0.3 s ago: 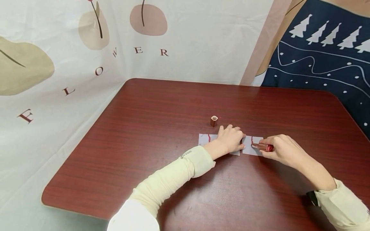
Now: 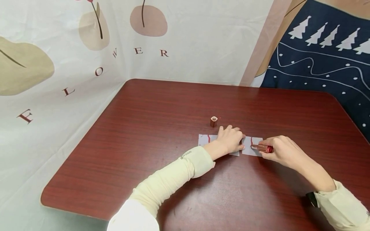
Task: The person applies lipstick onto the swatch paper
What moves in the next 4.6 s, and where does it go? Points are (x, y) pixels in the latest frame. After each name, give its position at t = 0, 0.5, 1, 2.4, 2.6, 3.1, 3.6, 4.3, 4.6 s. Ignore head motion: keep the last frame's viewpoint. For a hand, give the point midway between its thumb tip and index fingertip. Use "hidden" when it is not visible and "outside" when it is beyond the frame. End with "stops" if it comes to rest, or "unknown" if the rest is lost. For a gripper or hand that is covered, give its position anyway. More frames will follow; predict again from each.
rose-gold lipstick tube: (263, 148) (263, 149) (263, 152) (265, 155) stops
right hand: (256, 150) (255, 152) (256, 154) (257, 157) (257, 157) stops

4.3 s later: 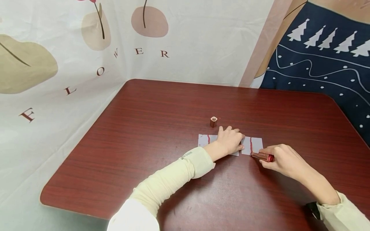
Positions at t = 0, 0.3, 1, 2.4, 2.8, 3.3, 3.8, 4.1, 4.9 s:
rose-gold lipstick tube: (264, 157) (264, 157) (276, 134) (241, 132) (241, 132) (236, 127) (234, 128) (234, 128) (232, 130)
left hand: (241, 144) (241, 144) (241, 135) (235, 125) (234, 124) (230, 121) (227, 121) (225, 120) (223, 122)
right hand: (256, 159) (256, 160) (269, 136) (240, 136) (239, 136) (235, 135) (231, 133) (230, 130) (228, 133)

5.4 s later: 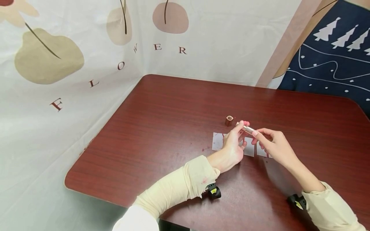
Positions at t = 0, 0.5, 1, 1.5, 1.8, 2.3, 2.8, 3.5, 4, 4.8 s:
rose-gold lipstick tube: (249, 130) (250, 129) (251, 128) (252, 127) (254, 124) (261, 126) (266, 127) (268, 126) (268, 125) (263, 123)
left hand: (241, 121) (242, 120) (242, 119) (245, 121) (247, 127) (219, 109) (219, 111) (227, 119) stops
right hand: (248, 134) (249, 133) (249, 133) (250, 131) (253, 130) (259, 130) (266, 131) (267, 131) (267, 129) (263, 128)

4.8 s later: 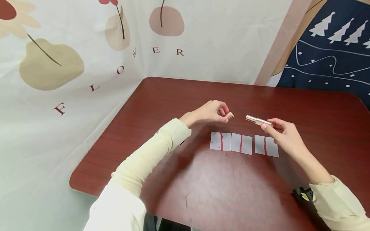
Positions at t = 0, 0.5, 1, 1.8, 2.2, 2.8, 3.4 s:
rose-gold lipstick tube: (258, 121) (254, 125) (253, 128) (251, 125) (241, 119) (239, 120) (241, 123)
rose-gold lipstick cap: (229, 116) (237, 122) (239, 127) (244, 117) (241, 110) (241, 112) (242, 115)
left hand: (223, 118) (230, 124) (235, 130) (239, 119) (237, 109) (237, 112) (241, 115)
right hand: (259, 125) (254, 129) (249, 132) (248, 132) (256, 133) (260, 137) (260, 137)

